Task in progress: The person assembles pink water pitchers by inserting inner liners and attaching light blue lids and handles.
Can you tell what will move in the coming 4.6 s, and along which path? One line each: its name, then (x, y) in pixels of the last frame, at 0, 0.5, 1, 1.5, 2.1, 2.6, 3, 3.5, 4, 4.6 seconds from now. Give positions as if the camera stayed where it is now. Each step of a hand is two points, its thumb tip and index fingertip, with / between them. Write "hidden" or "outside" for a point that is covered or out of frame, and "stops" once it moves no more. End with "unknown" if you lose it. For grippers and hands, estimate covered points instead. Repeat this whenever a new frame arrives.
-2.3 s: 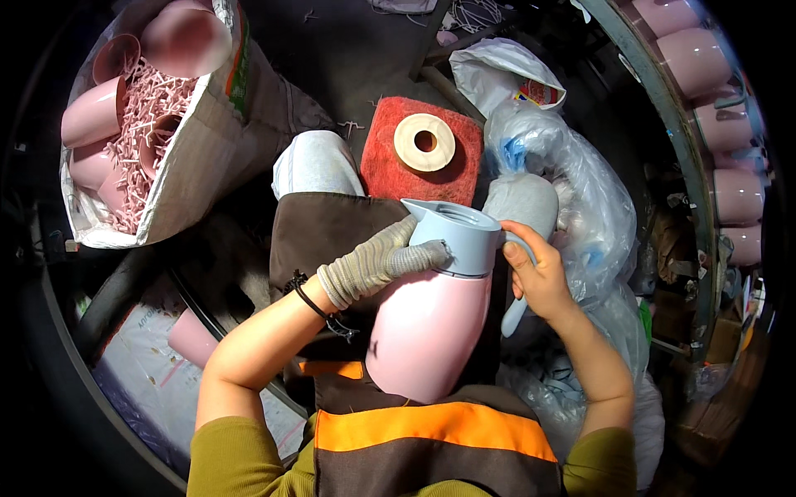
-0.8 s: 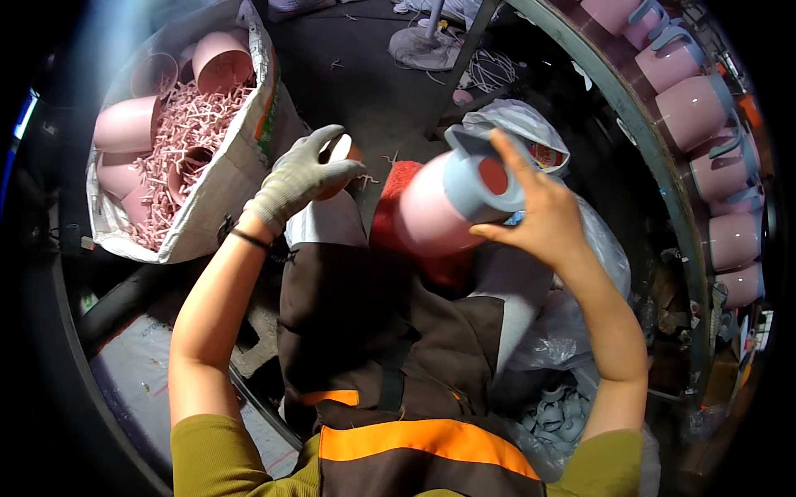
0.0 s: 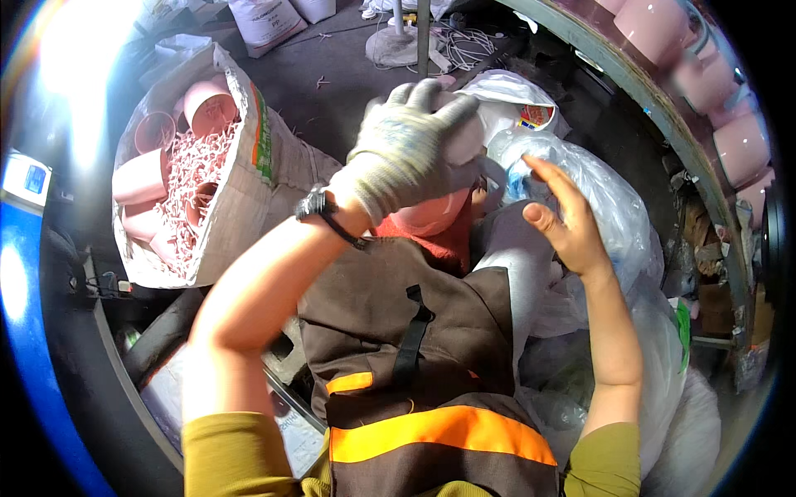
pink pitcher with light blue top: (435, 201) (435, 201) (477, 168) (703, 67) outside stops
cream round block with center hole: (458, 129) (507, 22) (388, 93) (421, 202) (406, 195) (417, 197) stops
pink pitcher body: (230, 354) (230, 354) (230, 354) (230, 354) (230, 354) (215, 377) (189, 342) (416, 197) (367, 267) (440, 290)
pink plastic sprue: hidden hidden hidden hidden hidden hidden hidden (359, 116) (404, 222) (455, 263)
left hand: (486, 157)/(491, 85) (529, 88)/(516, 5) (411, 111)/(386, 62) (435, 223)/(428, 178) (428, 204)/(415, 172) (217, 323)/(215, 323) (199, 322)/(188, 331) (308, 267)/(304, 231) (395, 240)/(360, 232) (446, 308)/(438, 291)
right hand: (523, 217)/(532, 164) (542, 230)/(551, 194) (541, 197)/(546, 154) unknown

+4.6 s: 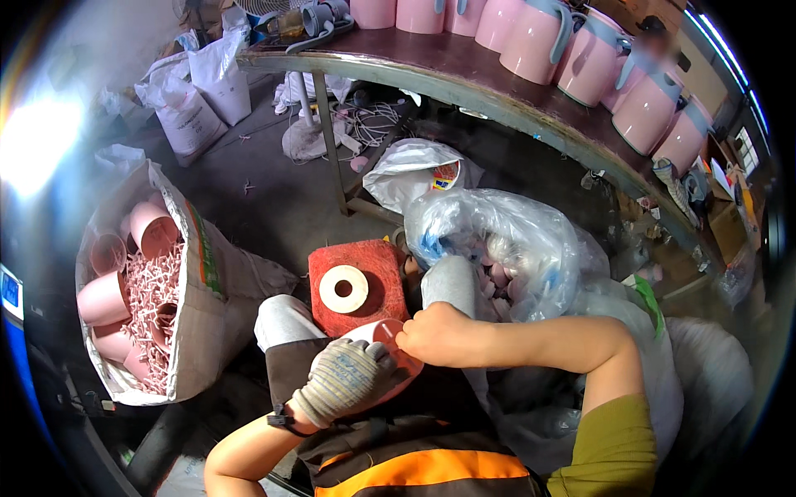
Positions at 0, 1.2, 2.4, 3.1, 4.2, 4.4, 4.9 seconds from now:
pink pitcher body: (377, 367) (279, 427) (346, 389) (301, 401) (391, 389) (380, 397) (384, 393)
pink plastic sprue: (388, 338) (291, 391) (364, 347) hidden hidden hidden hidden
left hand: (393, 377)/(381, 366) (275, 394)/(260, 403) (372, 383)/(351, 376) (254, 355)/(254, 383) (370, 332)/(372, 325) (358, 338)/(355, 332) (370, 338)/(371, 335)
right hand: (414, 348)/(413, 342) (315, 386)/(314, 376) (396, 356)/(398, 354) (350, 287)/(346, 260) (550, 400)/(558, 394) (551, 400)/(566, 391) (542, 422)/(547, 418)

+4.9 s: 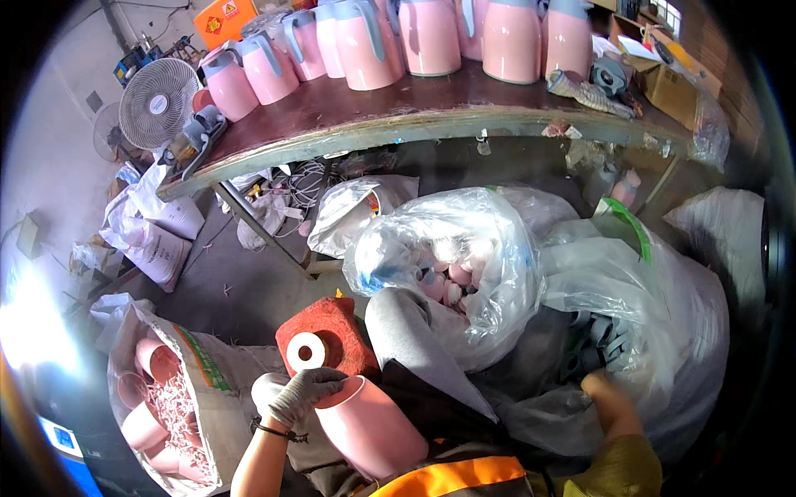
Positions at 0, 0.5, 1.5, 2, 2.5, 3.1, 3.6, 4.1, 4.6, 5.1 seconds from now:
cream round block with center hole: (305, 353) (305, 353) (305, 353) (305, 353) (305, 353) (305, 353) (305, 353) (305, 353) (305, 353) (271, 352)
pink pitcher body: (369, 427) (373, 425) (377, 425) (377, 425) (370, 425) (366, 427) (364, 432) (366, 439) (353, 435) (280, 367)
light blue pitcher top with handle: hidden hidden (359, 344) (364, 362) (308, 339) (320, 372) (323, 384) (323, 391) (312, 391) (259, 325)
left hand: (338, 385)/(344, 382) (347, 383)/(356, 372) (353, 374)/(353, 320) (355, 382)/(362, 368) (328, 381)/(343, 370) (279, 374)/(330, 359) (319, 395)/(342, 372) (339, 401)/(354, 382) (310, 371)/(327, 361) (288, 358)/(261, 340)
right hand: (583, 384)/(588, 377) (581, 379)/(581, 371) (325, 317)/(352, 329) (385, 318)/(385, 320) (355, 333)/(351, 291) (346, 347)/(350, 344) (357, 363)/(355, 353) (366, 406)/(321, 360) (368, 407)/(322, 363) (330, 354)/(275, 280)

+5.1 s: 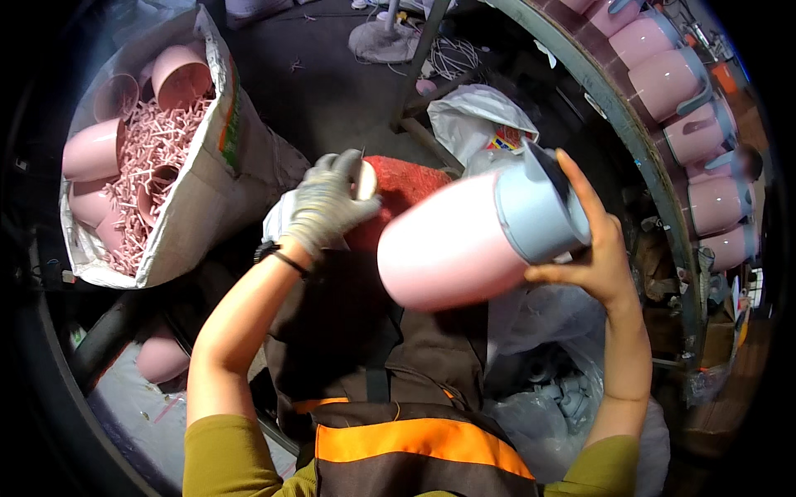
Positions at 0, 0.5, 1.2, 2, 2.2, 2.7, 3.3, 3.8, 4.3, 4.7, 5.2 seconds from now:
cream round block with center hole: (362, 181) (430, 138) (570, 74) (507, 141) (459, 177) (394, 152) (401, 211) (407, 214) (397, 210) stops
pink pitcher body: (453, 245) (409, 237) (414, 232) (423, 234) (423, 239) (649, 167) (686, 129) (679, 86) hidden hidden hidden
light blue pitcher top with handle: (542, 205) (444, 207) (428, 182) (432, 193) (441, 202) (709, 129) (722, 110) (706, 73) hidden hidden hidden
pink pitcher body: (163, 357) (163, 357) (163, 357) (163, 357) (163, 357) (163, 357) (163, 357) (163, 357) (163, 357) (160, 355) (125, 350)
left hand: (375, 204)/(356, 156) (429, 174)/(423, 84) (553, 121)/(569, 44) (491, 183)/(526, 114) (459, 217)/(476, 143) (410, 172)/(396, 127) (417, 233)/(409, 192) (423, 234)/(415, 192) (238, 255)/(231, 244) (189, 350)/(168, 335) (124, 344)/(111, 316)
right hand: (521, 282)/(549, 162) (444, 244)/(459, 139) (474, 219)/(493, 199) (475, 225)/(488, 204) (465, 227)/(474, 202) (700, 198)/(709, 179) (718, 130)/(732, 133) (644, 140)/(653, 132) (493, 224)/(490, 217) (496, 223)/(494, 216) (290, 323)/(283, 270)

